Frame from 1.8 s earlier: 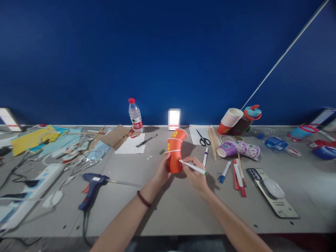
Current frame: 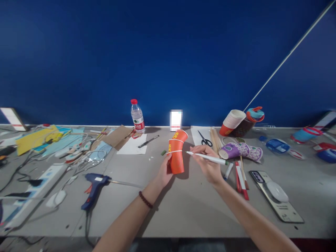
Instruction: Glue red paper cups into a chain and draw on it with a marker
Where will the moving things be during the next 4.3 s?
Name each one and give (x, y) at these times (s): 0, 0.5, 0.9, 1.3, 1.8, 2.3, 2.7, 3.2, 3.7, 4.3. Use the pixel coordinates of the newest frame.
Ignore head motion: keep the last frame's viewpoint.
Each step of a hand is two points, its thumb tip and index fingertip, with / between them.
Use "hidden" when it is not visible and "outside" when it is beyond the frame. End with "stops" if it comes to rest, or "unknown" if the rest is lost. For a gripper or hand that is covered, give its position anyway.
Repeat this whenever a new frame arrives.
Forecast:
white marker with green end: (207, 157) (194, 167) (192, 171) (192, 171) (191, 172) (192, 171) stops
right hand: (193, 154)/(193, 156) (185, 163)/(185, 164) (184, 167)/(183, 166) (184, 167)/(183, 166) (183, 168)/(182, 167) (184, 167)/(183, 166) stops

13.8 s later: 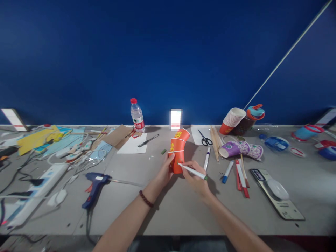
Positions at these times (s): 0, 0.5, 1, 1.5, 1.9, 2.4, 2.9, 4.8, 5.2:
white marker with green end: (193, 171) (193, 172) (194, 172) (195, 172) (195, 172) (197, 171) (195, 171) (209, 157) (195, 162)
right hand: (183, 167)/(183, 167) (184, 168)/(184, 169) (185, 169)/(184, 170) (186, 169)/(185, 170) (186, 169)/(186, 170) (187, 168)/(187, 169) (186, 169)/(186, 170) (205, 154)/(195, 145) (187, 160)/(187, 159)

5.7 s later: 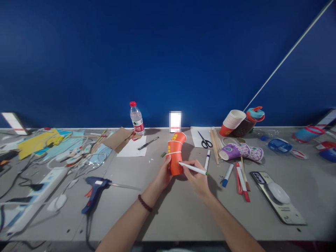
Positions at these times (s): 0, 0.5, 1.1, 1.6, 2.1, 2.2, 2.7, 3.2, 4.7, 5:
white marker with green end: (193, 168) (192, 169) (193, 169) (193, 169) (194, 169) (194, 169) (193, 170) (192, 169) (210, 167) (196, 165)
right hand: (183, 166)/(183, 165) (183, 167)/(183, 166) (184, 167)/(183, 166) (184, 167)/(184, 166) (184, 167)/(185, 168) (184, 167)/(185, 169) (183, 168)/(184, 169) (183, 168)/(183, 168) (198, 163)/(197, 159) (187, 161)/(186, 160)

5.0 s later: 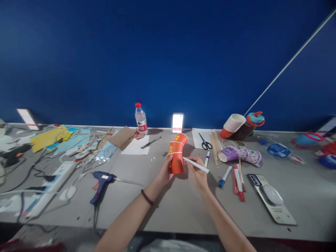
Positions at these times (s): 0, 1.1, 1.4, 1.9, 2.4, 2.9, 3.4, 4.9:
right hand: (188, 161)/(187, 160) (183, 165)/(182, 165) stops

